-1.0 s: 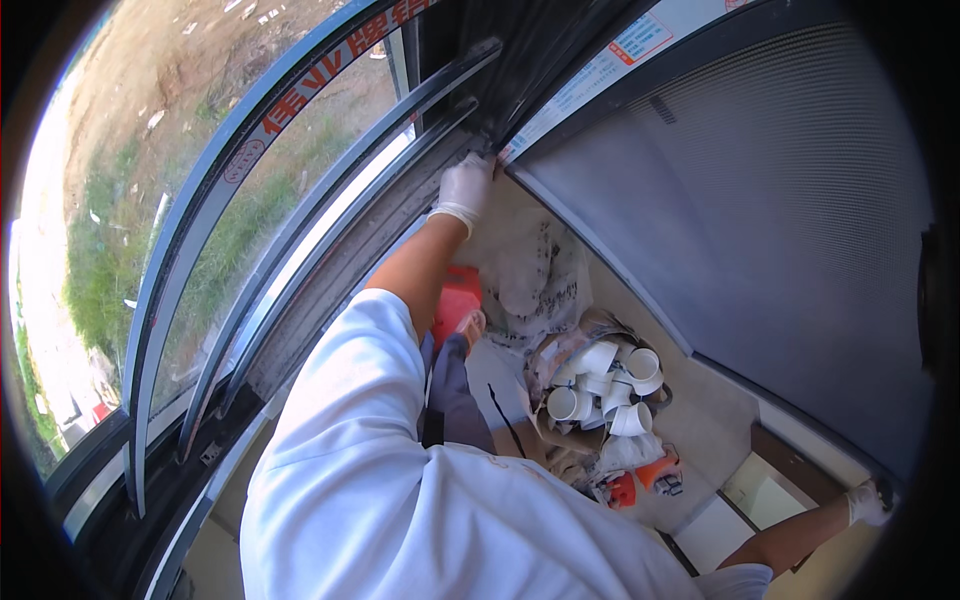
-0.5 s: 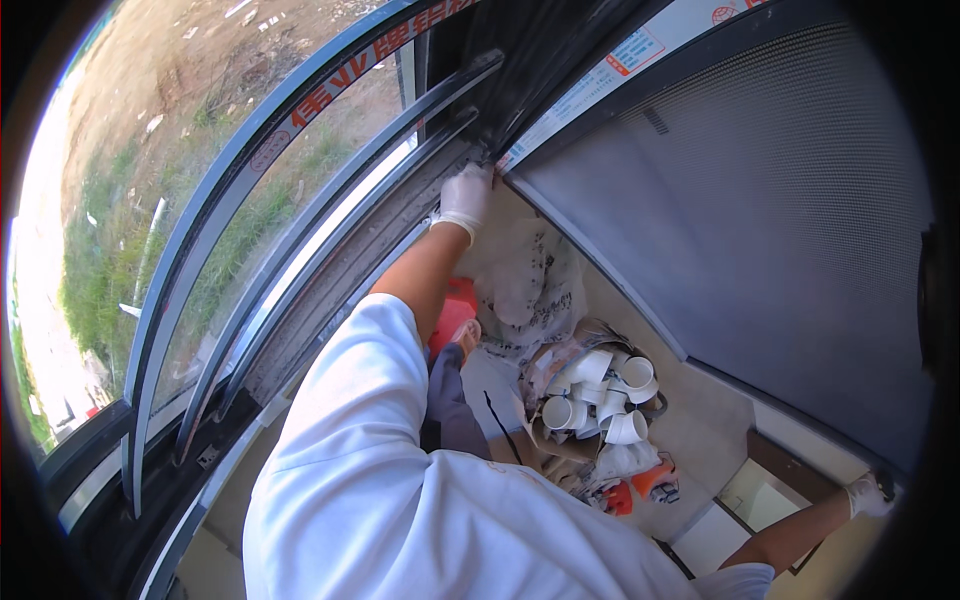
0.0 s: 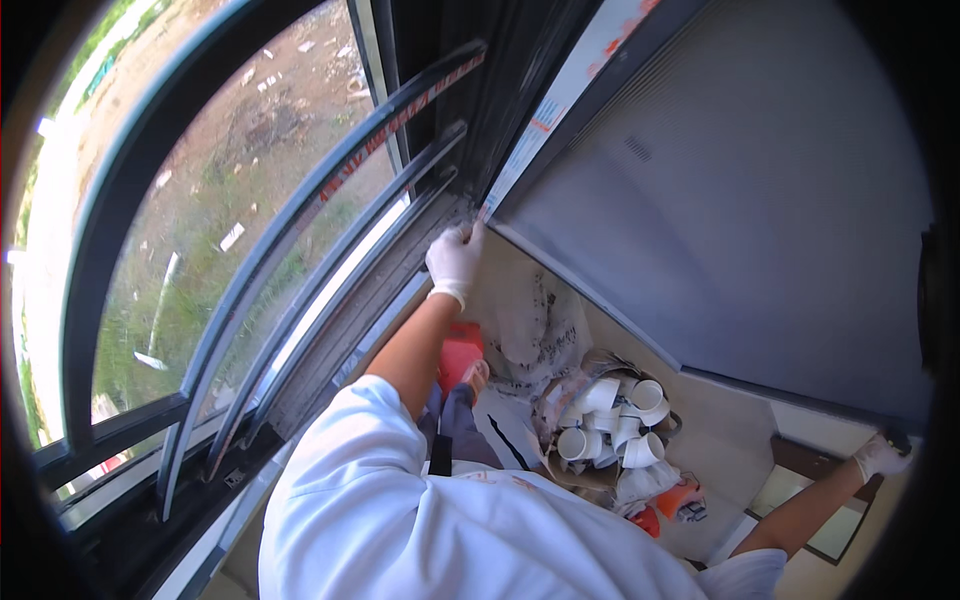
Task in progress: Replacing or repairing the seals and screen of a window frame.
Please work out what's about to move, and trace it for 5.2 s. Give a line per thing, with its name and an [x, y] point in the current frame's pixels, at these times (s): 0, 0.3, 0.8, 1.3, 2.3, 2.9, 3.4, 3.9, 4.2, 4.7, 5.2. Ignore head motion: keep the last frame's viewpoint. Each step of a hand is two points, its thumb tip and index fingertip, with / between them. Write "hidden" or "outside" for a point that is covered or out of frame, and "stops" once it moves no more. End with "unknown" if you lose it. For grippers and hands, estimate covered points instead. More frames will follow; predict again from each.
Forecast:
gray mesh window screen panel: [727, 225] [752, 181] [749, 191] [747, 202] [845, 120] [827, 130] [824, 134] hidden hidden hidden hidden
putty knife with black and yellow handle: [897, 441] [887, 427] [890, 420] [894, 414] [891, 433] [888, 433] [888, 433] [889, 427] [887, 422] [887, 414] [884, 423]
left hand: [481, 227]/[476, 234] [492, 263]/[493, 237] [384, 377]/[387, 363] [344, 420]/[337, 413] [748, 507]/[753, 490] [783, 519]/[789, 504] [813, 508]/[817, 493] unknown

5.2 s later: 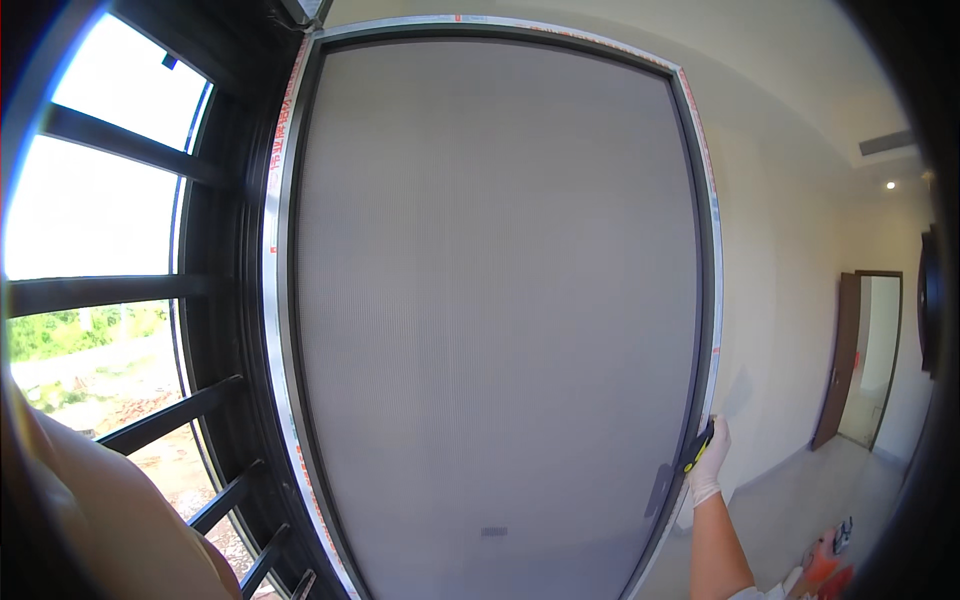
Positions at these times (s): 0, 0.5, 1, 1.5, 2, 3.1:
gray mesh window screen panel: [495, 307] [510, 281] [504, 275] [546, 242] [633, 191] [644, 149]
putty knife with black and yellow handle: [705, 438] [721, 439] [740, 455] [747, 476] [746, 485] [755, 493]
left hand: [175, 359]/[183, 289] [531, 94]/[525, 77] [582, 111]/[572, 101] outside outside outside
right hand: [720, 418]/[706, 424] [714, 426]/[713, 431] [733, 440]/[733, 443] [731, 465]/[730, 470] [723, 483]/[716, 493] [721, 502]/[712, 516]

